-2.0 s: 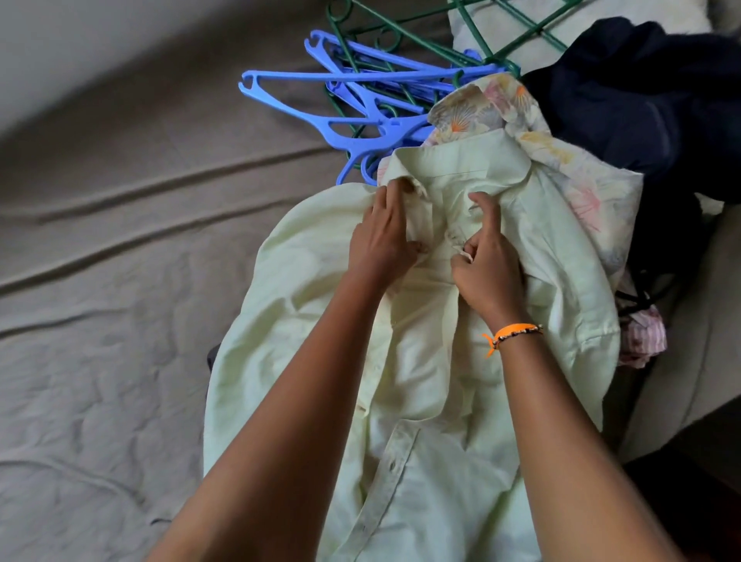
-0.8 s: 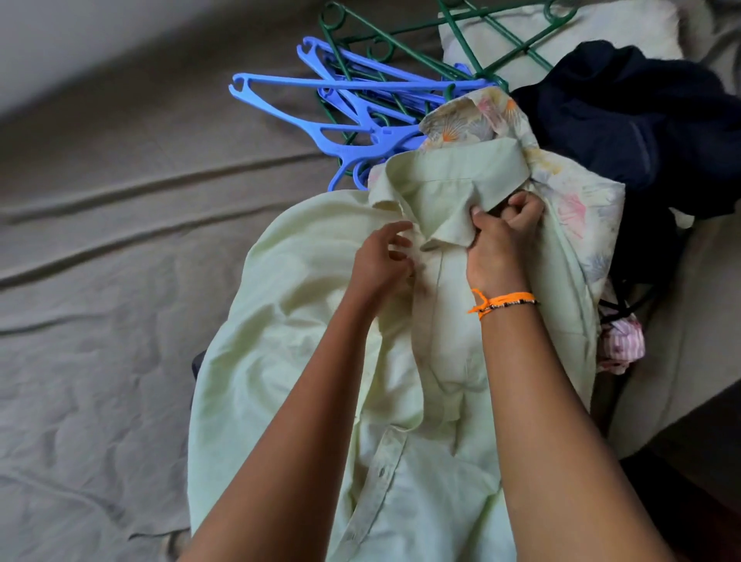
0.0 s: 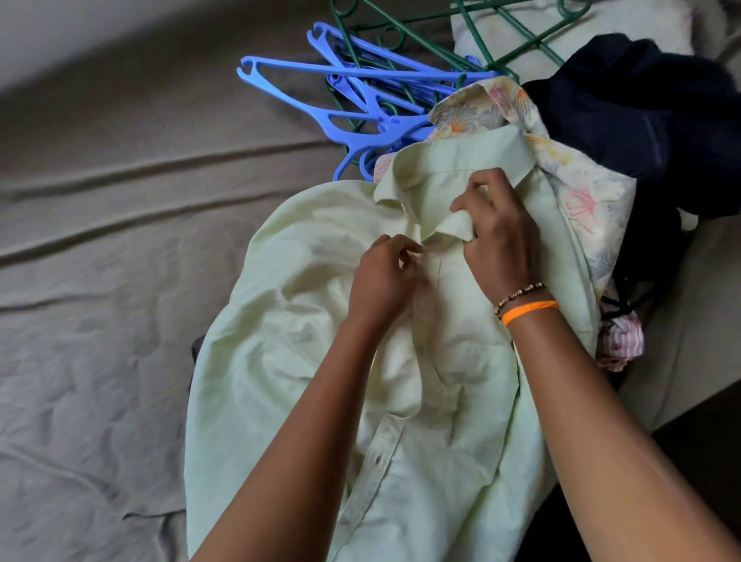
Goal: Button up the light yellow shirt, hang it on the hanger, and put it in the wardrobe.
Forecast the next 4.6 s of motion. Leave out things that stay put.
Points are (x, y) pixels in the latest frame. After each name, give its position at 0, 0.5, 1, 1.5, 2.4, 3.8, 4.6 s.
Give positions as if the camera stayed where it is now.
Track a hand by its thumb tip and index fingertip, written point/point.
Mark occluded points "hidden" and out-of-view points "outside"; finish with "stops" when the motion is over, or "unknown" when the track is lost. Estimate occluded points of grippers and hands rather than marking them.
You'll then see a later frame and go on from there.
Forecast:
light yellow button-up shirt: (411, 353) (405, 364) (399, 372) (397, 377) (385, 396) (393, 393) (393, 402)
left hand: (404, 260)/(418, 252) (388, 292)/(393, 282) (360, 341)/(376, 316) (365, 326)/(374, 325) (388, 342)/(392, 353) (380, 349)/(375, 352) (338, 503)/(361, 474)
right hand: (490, 228)/(458, 207) (429, 298)/(426, 290) (430, 321)/(428, 323) (418, 343)/(433, 324) (401, 338)/(426, 345) (420, 343)/(448, 338) (401, 445)/(406, 432)

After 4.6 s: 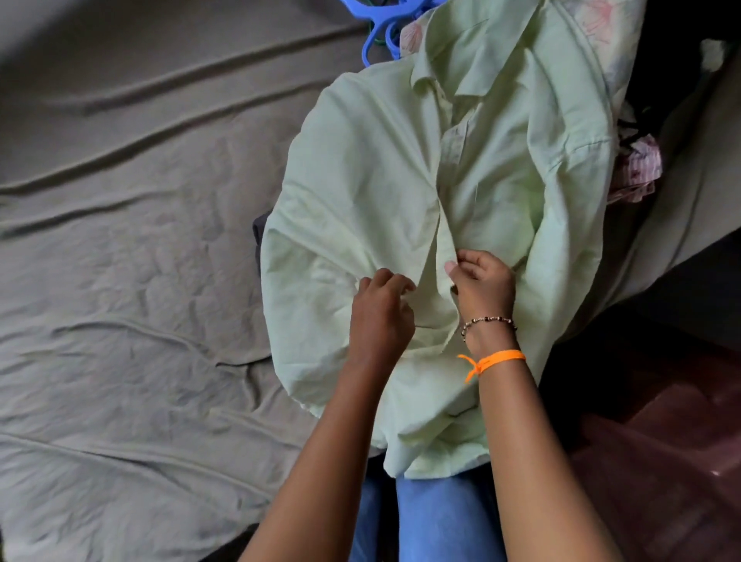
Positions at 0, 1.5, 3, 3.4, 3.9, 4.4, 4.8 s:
light yellow button-up shirt: (434, 226) (434, 250) (431, 247) (429, 249) (428, 249) (426, 254) (429, 249)
left hand: (394, 309)/(411, 288) (376, 435)/(383, 412) (406, 337)/(404, 333) (408, 338)/(404, 330) (425, 335)/(413, 326) (405, 333)/(408, 322) (377, 376)/(375, 369)
right hand: (442, 264)/(446, 256) (424, 368)/(428, 364) (415, 334)/(419, 332) (417, 339)/(417, 340) (416, 334)/(423, 335) (421, 336)/(423, 339) (405, 385)/(418, 379)

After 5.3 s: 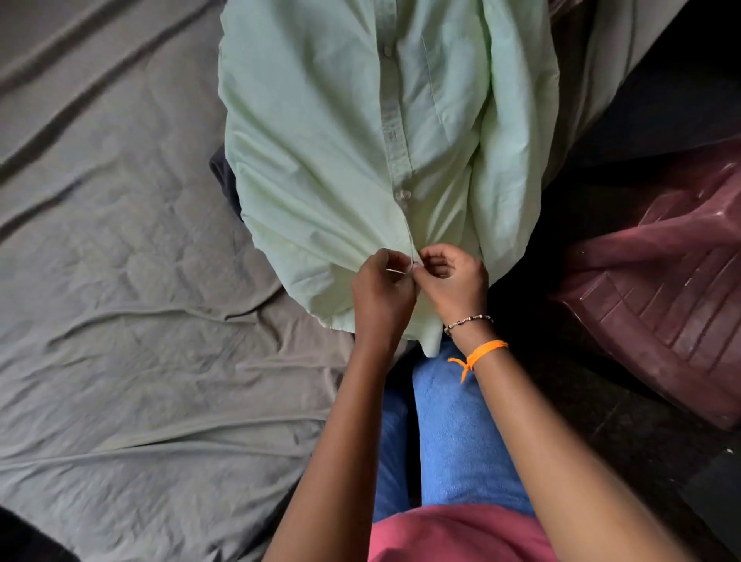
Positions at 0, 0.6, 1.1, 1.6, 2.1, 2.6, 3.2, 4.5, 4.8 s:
light yellow button-up shirt: (391, 104) (393, 108) (394, 111) (394, 113) (395, 113) (395, 121) (410, 101) (399, 85) (395, 46)
left hand: (407, 273)/(407, 266) (403, 271)/(398, 267) (402, 273)/(397, 267) (406, 266)/(402, 260) (412, 265)/(407, 256) (387, 297)/(412, 284) (397, 46)/(410, 38) (368, 3)/outside outside
right hand: (411, 266)/(414, 255) (406, 267)/(411, 262) (415, 270)/(411, 264) (411, 276)/(413, 266) (419, 268)/(420, 262) (467, 238)/(445, 237) (463, 24)/(429, 19) outside outside

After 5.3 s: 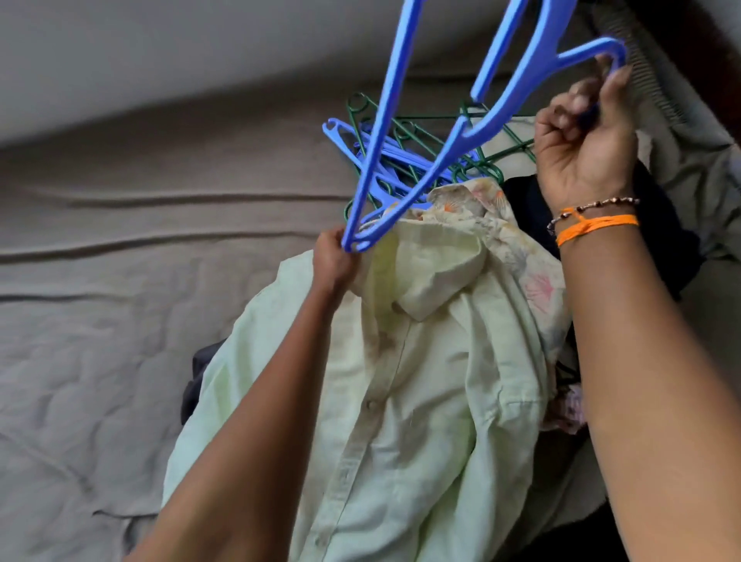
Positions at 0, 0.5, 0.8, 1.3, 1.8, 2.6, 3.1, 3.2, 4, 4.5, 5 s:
light yellow button-up shirt: (382, 406) (378, 430) (381, 435) (376, 449) (380, 456) (385, 483) (383, 448) (397, 446) (377, 481) (396, 453) (394, 465)
blue plastic hanger: (515, 87) (449, 166) (440, 166) (472, 179) (505, 283) (497, 333) (476, 288) (474, 299) (446, 341) (457, 294) (414, 367)
left hand: (365, 238)/(368, 241) (356, 209)/(358, 212) (351, 206)/(357, 216) (335, 201)/(342, 202) (304, 229)/(316, 234) (353, 258)/(346, 244) (404, 381)/(366, 362) (400, 425)/(379, 421) (364, 385)/(375, 376) (427, 359)/(396, 333) (405, 388)/(405, 379)
right hand: (605, 61)/(586, 57) (557, 79)/(544, 88) (513, 121)/(501, 133) (461, 193)/(457, 196) (500, 287)/(508, 293) (509, 325)/(511, 306) (488, 285)/(510, 258) (482, 322)/(493, 302) (495, 336)/(491, 374) (472, 263)/(492, 254) (518, 331)/(493, 324)

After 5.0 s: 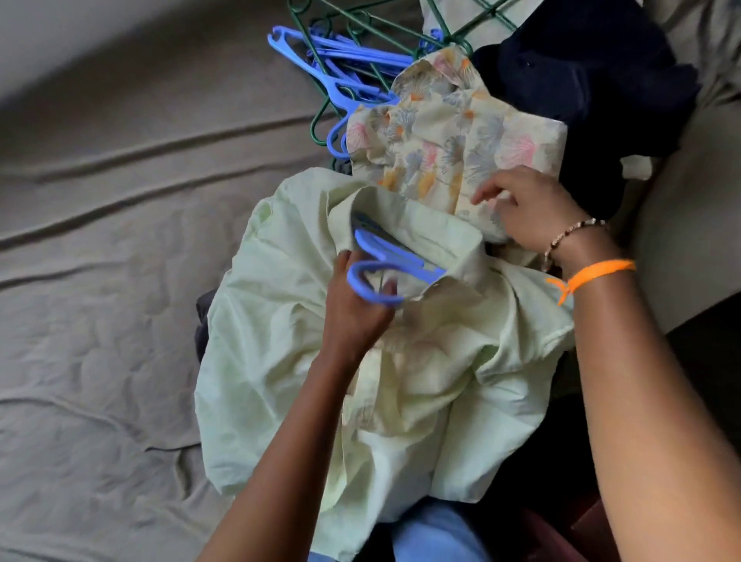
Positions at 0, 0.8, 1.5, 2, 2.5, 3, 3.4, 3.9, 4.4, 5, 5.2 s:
light yellow button-up shirt: (394, 353) (402, 351) (399, 354) (381, 359) (376, 356) (377, 356) (379, 357) stops
blue plastic hanger: (394, 255) (401, 195) (422, 186) (425, 194) stops
left hand: (393, 283)/(391, 274) (432, 201)/(429, 213) (397, 321)/(400, 316) (362, 304)/(372, 294) (375, 288)/(373, 286) (382, 275)/(383, 270) (390, 279)/(392, 274) (385, 284)/(387, 276) (382, 290)/(384, 289) (379, 296)/(389, 309) (386, 305)/(382, 310)
right hand: (498, 205)/(474, 204) (486, 298)/(487, 287) (451, 215)/(449, 204) (401, 307)/(402, 316) (419, 281)/(424, 284) (411, 276)/(413, 271) (401, 280)/(422, 273) (401, 287)/(407, 283) (389, 290)/(407, 280) (382, 303)/(402, 301) (387, 278)/(403, 290)

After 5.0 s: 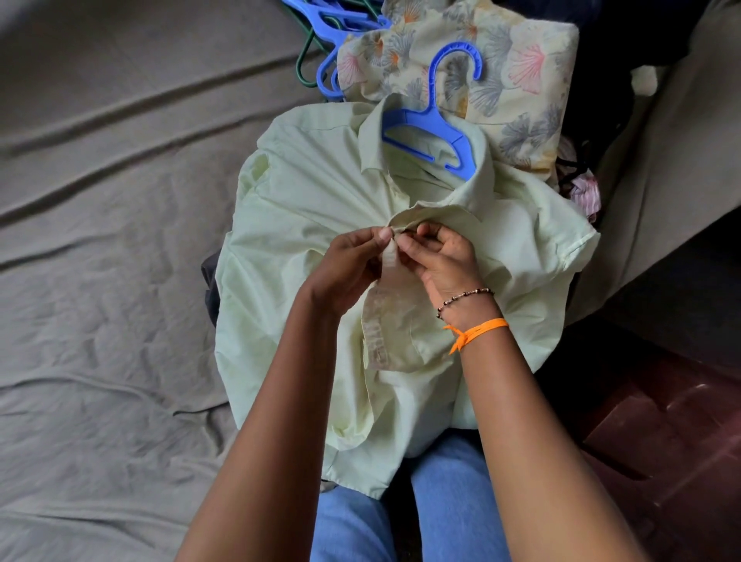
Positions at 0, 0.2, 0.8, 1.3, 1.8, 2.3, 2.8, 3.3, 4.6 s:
light yellow button-up shirt: (399, 299) (399, 299) (404, 291) (417, 286) (403, 287) (399, 290) (402, 288) (399, 289) (387, 331)
blue plastic hanger: (430, 124) (430, 124) (430, 124) (430, 124) (430, 124) (430, 124) (430, 124) (430, 124) (449, 104)
left hand: (392, 234)/(404, 245) (399, 243)/(397, 248) (414, 185)/(408, 183) (412, 177)/(407, 175) (401, 194)/(402, 196) (403, 191)/(401, 186) (397, 196)/(402, 194) (399, 210)/(404, 205) (406, 250)/(404, 251)
right hand: (396, 241)/(417, 235) (399, 214)/(415, 226) (428, 206)/(438, 222) (437, 221)/(441, 225) (407, 207)/(413, 209) (406, 195)/(414, 195) (408, 198)/(408, 199) (404, 202)/(412, 203) (466, 72)/(491, 106)

